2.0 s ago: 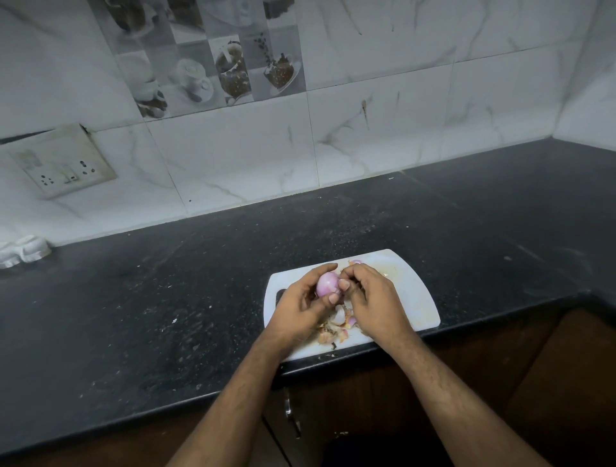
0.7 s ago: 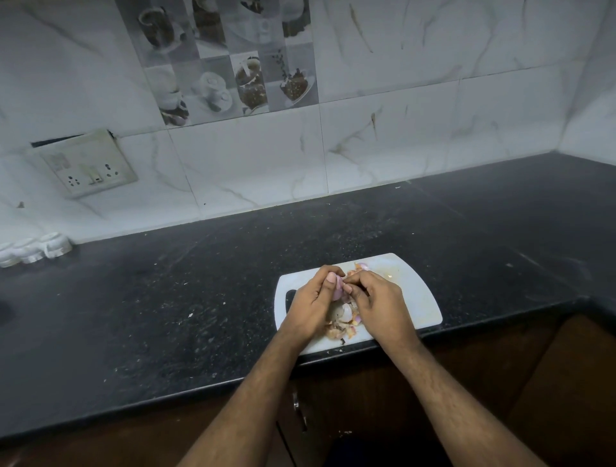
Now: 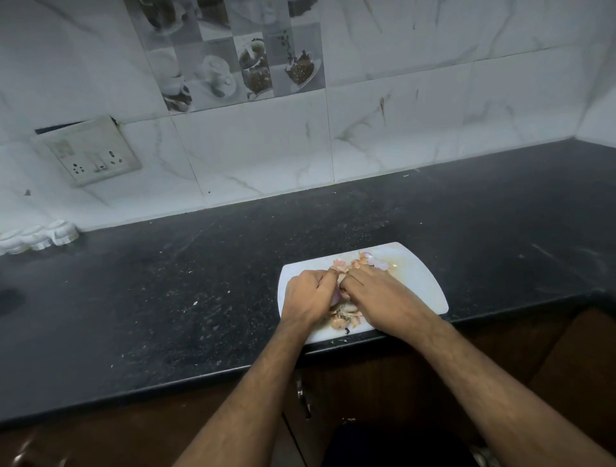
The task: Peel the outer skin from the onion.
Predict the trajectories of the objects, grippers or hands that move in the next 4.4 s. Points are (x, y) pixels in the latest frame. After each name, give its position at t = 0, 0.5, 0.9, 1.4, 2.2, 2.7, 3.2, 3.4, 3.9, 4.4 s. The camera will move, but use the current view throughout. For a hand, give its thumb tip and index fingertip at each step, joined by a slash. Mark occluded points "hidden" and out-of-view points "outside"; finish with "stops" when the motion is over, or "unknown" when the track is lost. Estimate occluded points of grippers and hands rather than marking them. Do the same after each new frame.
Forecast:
small red onion: (335, 295) (336, 300) (333, 294) (327, 290) (331, 296) (335, 295) (327, 282) (329, 281) (337, 273) (338, 273)
left hand: (330, 268)/(330, 299) (333, 283)/(334, 305) (331, 276)/(330, 302) (321, 270)/(326, 289) (327, 274)/(331, 291) (328, 274)/(326, 297) (319, 266)/(333, 279) (323, 265)/(335, 280) (334, 261)/(335, 268) (339, 284)/(327, 256)
right hand: (351, 290)/(345, 291) (348, 301)/(356, 305) (348, 291)/(356, 299) (346, 281)/(352, 282) (345, 284)/(337, 283) (354, 284)/(346, 285) (357, 279)/(339, 269) (351, 272)/(342, 269) (357, 265)/(350, 271) (342, 272)/(345, 255)

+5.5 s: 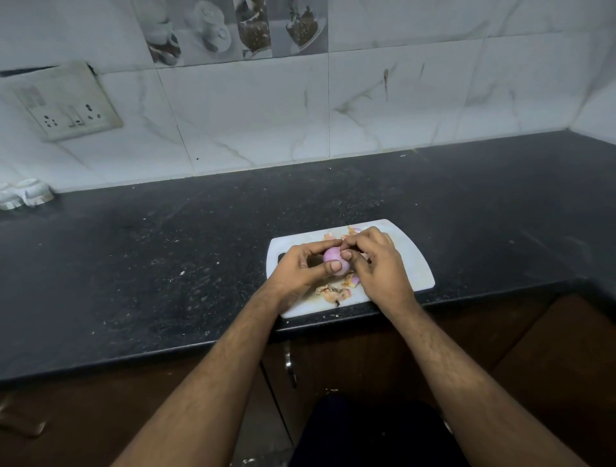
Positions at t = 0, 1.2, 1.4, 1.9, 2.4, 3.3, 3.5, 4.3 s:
small red onion: (335, 259) (333, 258) (334, 256) (325, 251) (331, 257) (314, 245) (320, 247) (335, 255)
left hand: (345, 266)/(344, 244) (340, 270)/(337, 246) (340, 267)/(336, 243) (336, 263)/(328, 241) (338, 267)/(335, 247) (310, 237)/(314, 231) (318, 238)/(322, 234) (347, 265)/(341, 241)
right hand: (344, 249)/(341, 247) (346, 251)/(348, 255) (350, 250)/(347, 253) (350, 242)/(348, 236) (346, 254)/(344, 253) (362, 243)/(355, 246) (347, 246)/(343, 237) (349, 243)/(352, 258)

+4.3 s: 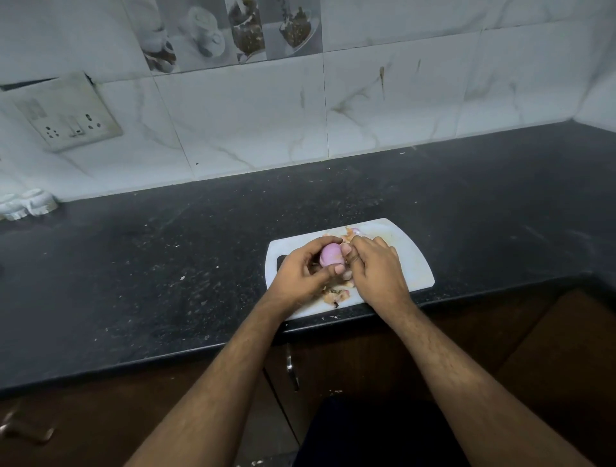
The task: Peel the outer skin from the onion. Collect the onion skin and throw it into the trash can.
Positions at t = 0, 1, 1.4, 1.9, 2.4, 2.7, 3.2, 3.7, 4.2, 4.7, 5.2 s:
small red onion: (332, 256) (321, 253) (327, 260) (307, 242) (297, 235) (292, 228) (293, 230) (300, 231) (317, 234) (365, 235) (366, 236)
left hand: (345, 265)/(339, 242) (336, 267)/(327, 244) (343, 280)/(329, 251) (318, 245)/(310, 236) (301, 233)/(299, 229) (300, 228)/(291, 216) (295, 230)/(294, 223) (303, 228)/(300, 227) (305, 227)/(300, 220) (306, 229)/(314, 224) (290, 220)/(302, 222)
right hand: (346, 244)/(350, 259) (346, 250)/(350, 250) (344, 252)/(344, 261) (350, 252)/(348, 247) (327, 233)/(332, 224) (332, 225)/(320, 230) (331, 213)/(316, 218) (326, 216)/(318, 224) (307, 247)/(310, 216) (352, 247)/(364, 225) (354, 230)/(367, 216)

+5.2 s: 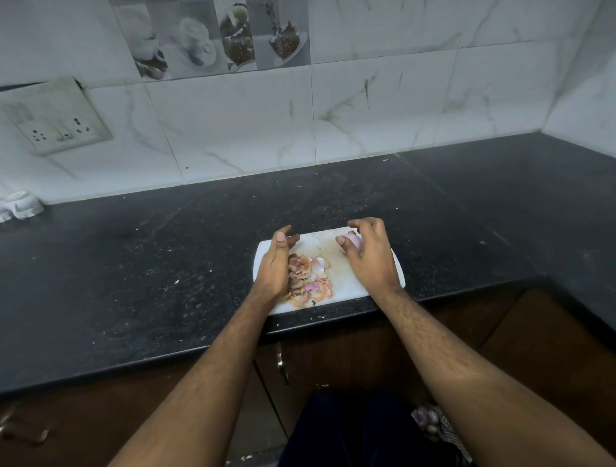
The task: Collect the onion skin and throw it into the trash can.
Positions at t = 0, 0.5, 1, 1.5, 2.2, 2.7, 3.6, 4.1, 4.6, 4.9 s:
bunch of onion skins: (308, 280) (291, 279) (296, 258) (297, 262) (301, 267) (329, 245) (334, 243) (348, 236) stops
left hand: (281, 228)/(291, 228) (254, 229)/(280, 232) (254, 232)/(283, 234) (255, 227)/(267, 227) (257, 224)/(275, 226) (280, 227)/(294, 235) (310, 257)/(304, 266) (352, 277)/(310, 240) (317, 239)/(310, 234) (319, 259)/(324, 240)
right hand: (340, 236)/(352, 223) (275, 285)/(298, 250) (290, 266)/(295, 242) (300, 245)/(299, 236) (297, 269)/(295, 269) (322, 236)/(317, 242) (325, 234)/(317, 237) (338, 228)/(330, 227) stops

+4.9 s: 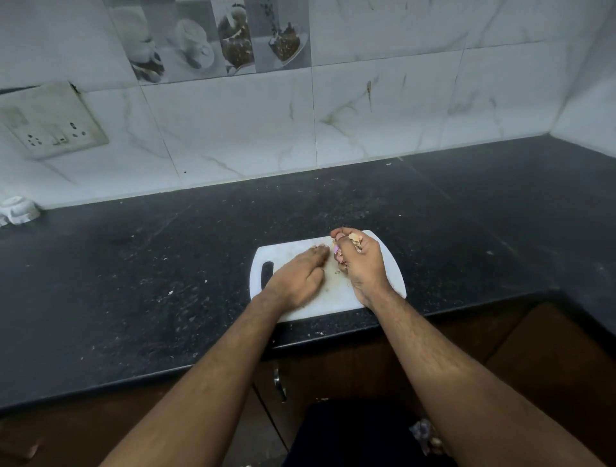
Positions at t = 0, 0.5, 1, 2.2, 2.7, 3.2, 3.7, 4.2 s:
bunch of onion skins: (347, 246) (346, 246) (345, 246) (339, 248) (333, 250) (315, 257) (228, 360) (181, 440)
left hand: (319, 270)/(324, 249) (347, 282)/(336, 272) (311, 278)/(314, 280) (315, 287)/(322, 280) (298, 279)/(306, 282) (251, 297)/(249, 291) (101, 454)/(88, 461) outside
right hand: (339, 237)/(331, 235) (336, 237)/(330, 235) (334, 238)/(327, 237) (329, 241)/(320, 243) (322, 248)/(313, 249) (292, 258)/(282, 258) (166, 393)/(160, 396) outside

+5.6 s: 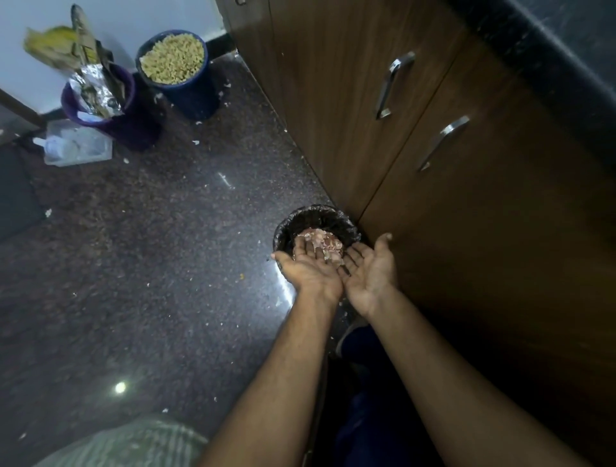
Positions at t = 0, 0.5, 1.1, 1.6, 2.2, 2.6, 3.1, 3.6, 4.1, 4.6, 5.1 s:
left hand: (275, 249)/(305, 235) (293, 287)/(338, 259) unknown
right hand: (385, 230)/(351, 241) (463, 267)/(401, 253) unknown

